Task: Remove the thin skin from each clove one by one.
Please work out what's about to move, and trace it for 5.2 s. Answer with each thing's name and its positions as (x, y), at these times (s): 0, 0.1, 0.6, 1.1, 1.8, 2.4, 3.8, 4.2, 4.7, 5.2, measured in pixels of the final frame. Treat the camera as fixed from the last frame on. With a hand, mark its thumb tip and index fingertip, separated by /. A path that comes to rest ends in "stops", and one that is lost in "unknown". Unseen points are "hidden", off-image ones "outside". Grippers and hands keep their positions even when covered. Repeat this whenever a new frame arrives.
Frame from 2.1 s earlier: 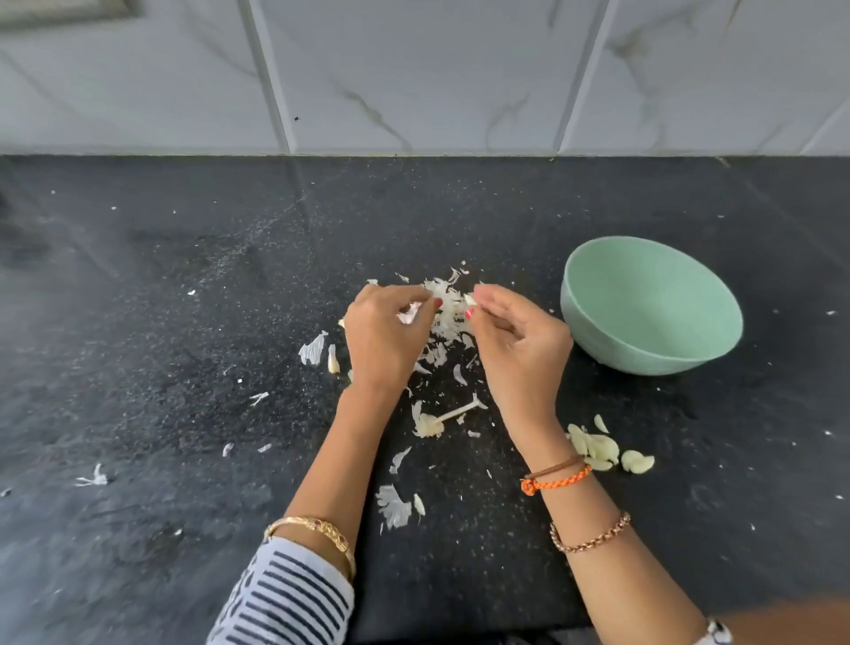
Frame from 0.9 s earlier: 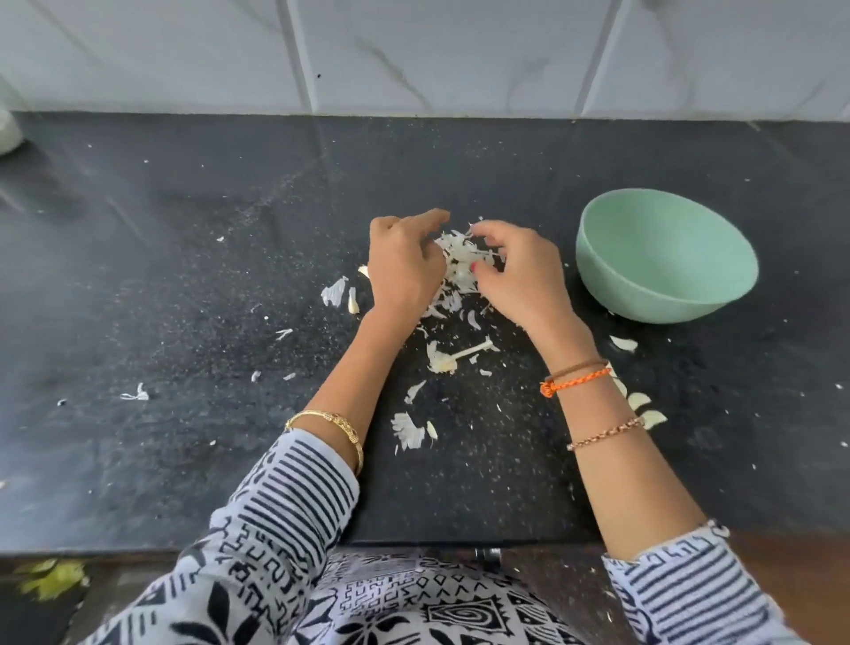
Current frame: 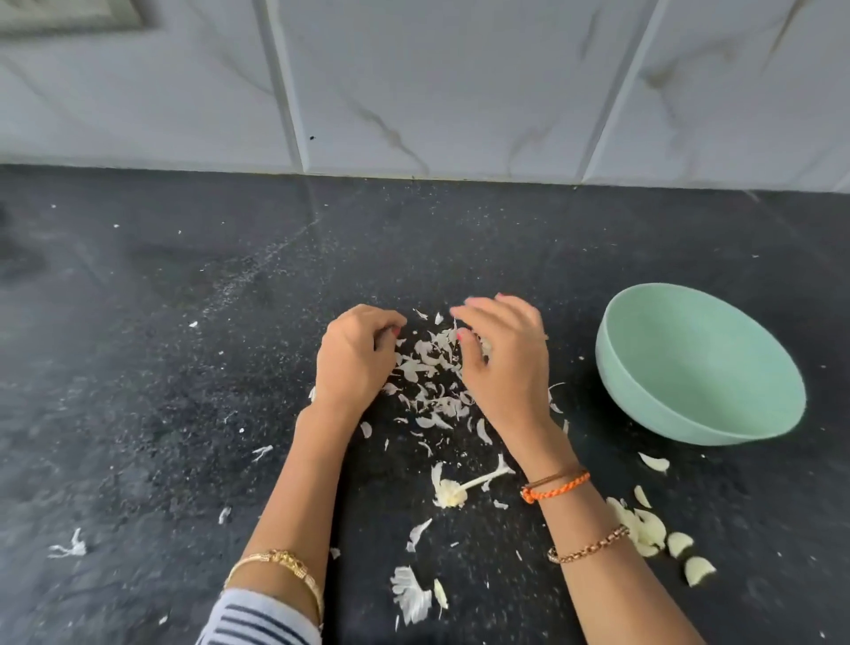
small garlic clove: hidden hidden (437, 334) (481, 319) (458, 328) (473, 324) (465, 321) (474, 313) (465, 318) (462, 327)
pile of garlic skins: (434, 372) (417, 377) (424, 376) (460, 398) stops
left hand: (385, 328)/(397, 319) (375, 325)/(390, 314) (393, 311)/(405, 298) (387, 311)/(399, 297) (445, 322)/(455, 320) (468, 325)/(471, 330) (455, 332)/(438, 331) (451, 330)/(440, 325) (453, 317)/(465, 313) (446, 322)/(451, 320)
right hand: (467, 329)/(455, 313) (429, 352)/(426, 342) (443, 338)/(431, 322) (490, 329)/(474, 306) (465, 328)/(449, 328) (482, 317)/(480, 298) (476, 320)/(467, 319) (473, 316)/(464, 316) (469, 322)/(460, 314) (475, 326)/(458, 328)

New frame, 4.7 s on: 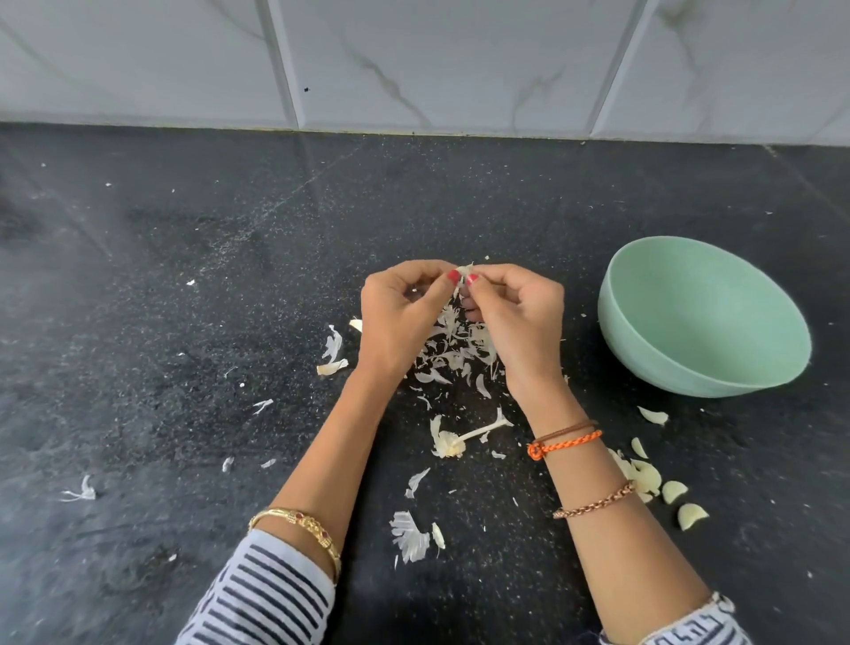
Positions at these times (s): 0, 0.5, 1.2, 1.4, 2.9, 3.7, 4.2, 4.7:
small garlic clove: (465, 273) (462, 282) (461, 288) (460, 286) (460, 289) (457, 277) (462, 280) (462, 283)
left hand: (452, 272)/(464, 268) (445, 276)/(450, 276) (444, 279)/(449, 280) (450, 280)/(455, 283) (449, 281)/(454, 287) (448, 267)/(449, 267) (455, 271)/(457, 275) (457, 272)/(456, 274)
right hand: (469, 277)/(459, 268) (475, 282)/(457, 283) (470, 284)/(457, 284) (468, 284)/(454, 284) (472, 285)/(454, 285) (455, 283)/(455, 273) (452, 288)/(454, 280) (451, 294)/(453, 287)

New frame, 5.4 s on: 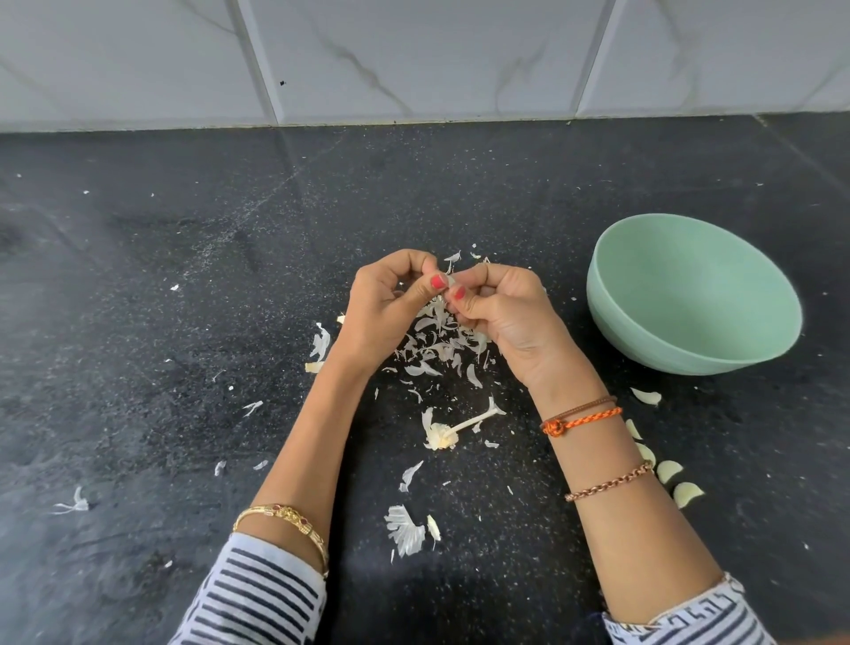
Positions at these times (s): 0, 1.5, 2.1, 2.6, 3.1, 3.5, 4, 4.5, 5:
small garlic clove: (449, 282) (451, 277) (442, 266) (440, 272) (445, 272) (443, 272) (460, 257) (469, 251) (444, 266)
left hand: (448, 272)/(443, 283) (452, 279)/(444, 287) (438, 258)/(438, 262) (440, 258)/(429, 259) (444, 258)/(433, 259) (436, 251)/(435, 260) (450, 254)/(458, 268) (441, 261)/(463, 257) (435, 259)/(441, 266)
right hand: (438, 295)/(442, 285) (441, 290)/(446, 282) (436, 276)/(439, 274) (433, 281)/(431, 263) (435, 280)/(434, 267) (435, 279)/(434, 266) (451, 273)/(454, 250) (475, 252)/(467, 234) (445, 262)/(442, 251)

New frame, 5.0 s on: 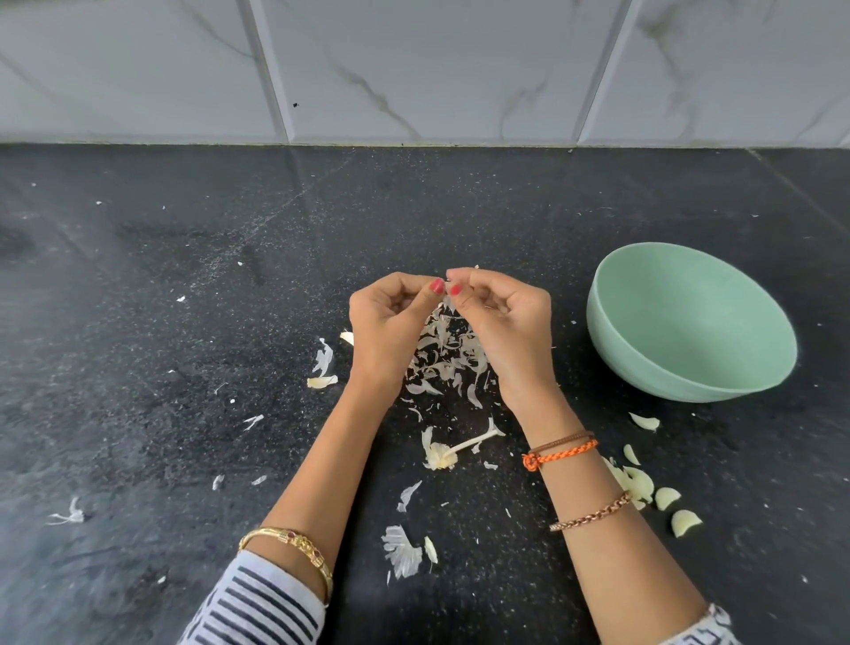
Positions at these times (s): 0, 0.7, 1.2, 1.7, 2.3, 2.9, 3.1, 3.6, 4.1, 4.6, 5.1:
small garlic clove: (448, 287) (454, 287) (424, 284) (460, 289) (450, 288) (438, 285) (442, 289) (437, 284) (439, 294) (575, 409) hidden
left hand: (439, 279)/(445, 287) (436, 267)/(439, 298) (412, 266)/(424, 307) (454, 290)/(451, 281) (442, 287)/(432, 278) (439, 286)/(428, 281) (431, 288)/(428, 283) (426, 286)/(422, 282) (425, 288)/(401, 286) (464, 317)/(471, 298) (458, 339)/(470, 315)
right hand: (448, 283)/(446, 272) (454, 287)/(459, 259) (461, 289)/(454, 274) (459, 290)/(466, 279) (457, 285)/(446, 282) (481, 289)/(467, 272) (450, 288)/(441, 281) (474, 301)/(449, 279) (451, 284)/(439, 287) (586, 404)/(577, 408) (679, 492)/(641, 435)

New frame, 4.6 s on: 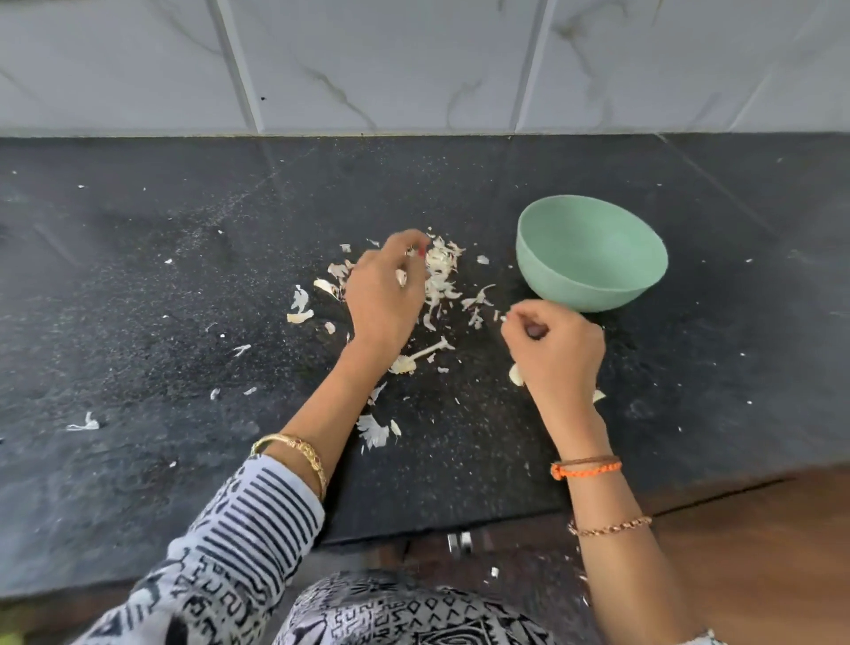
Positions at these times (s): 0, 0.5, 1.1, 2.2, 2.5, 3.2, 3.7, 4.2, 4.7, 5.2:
thin garlic clove: hidden hidden hidden hidden hidden hidden (430, 291) (413, 241) (407, 241) (404, 234)
pile of garlic skins: (440, 273) (440, 273) (402, 277) (405, 248) stops
left hand: (414, 250)/(420, 237) (412, 273)/(421, 254) (355, 252)/(372, 236) (381, 235)/(384, 223) (423, 246)/(420, 228) (398, 247)/(408, 244) (399, 249)/(406, 245) (406, 245)/(409, 234) (401, 246)/(397, 231) (398, 240)/(392, 229)
right hand: (514, 313)/(507, 317) (584, 368)/(556, 333) (417, 287)/(414, 245) (427, 242)/(421, 224) (431, 229)/(436, 213) (460, 258)/(448, 252) (430, 277)/(428, 282) (419, 244)/(418, 228) (422, 239)/(413, 229) (418, 237)/(410, 230)

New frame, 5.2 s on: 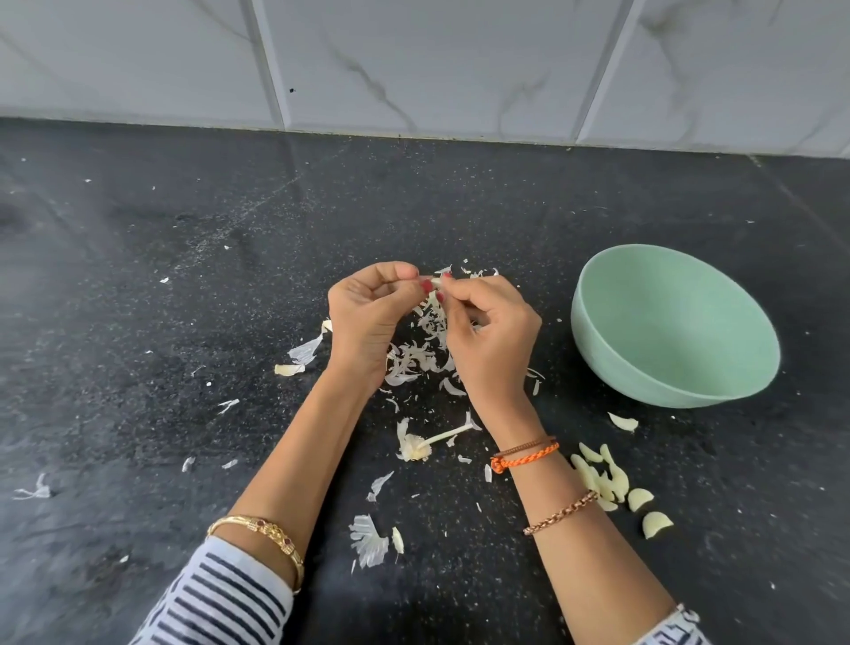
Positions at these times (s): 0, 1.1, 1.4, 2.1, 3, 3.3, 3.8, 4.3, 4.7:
thin garlic clove: (434, 281) (439, 291) (444, 279) (442, 293) (446, 297) (445, 302) (446, 304) (451, 301) (443, 310)
left hand: (426, 286)/(420, 276) (431, 293)/(429, 270) (423, 280)/(429, 272) (432, 296)/(432, 281) (437, 290)/(448, 288) (432, 293)/(445, 292) (430, 293)/(436, 300) (449, 297)/(447, 298) (431, 299)/(441, 302)
right hand: (451, 286)/(442, 276) (444, 305)/(436, 289) (442, 295)/(438, 277) (446, 296)/(441, 281) (463, 295)/(442, 284) (460, 299)/(443, 298) (456, 300)/(443, 301) (458, 298)/(445, 292) (454, 303)/(447, 308)

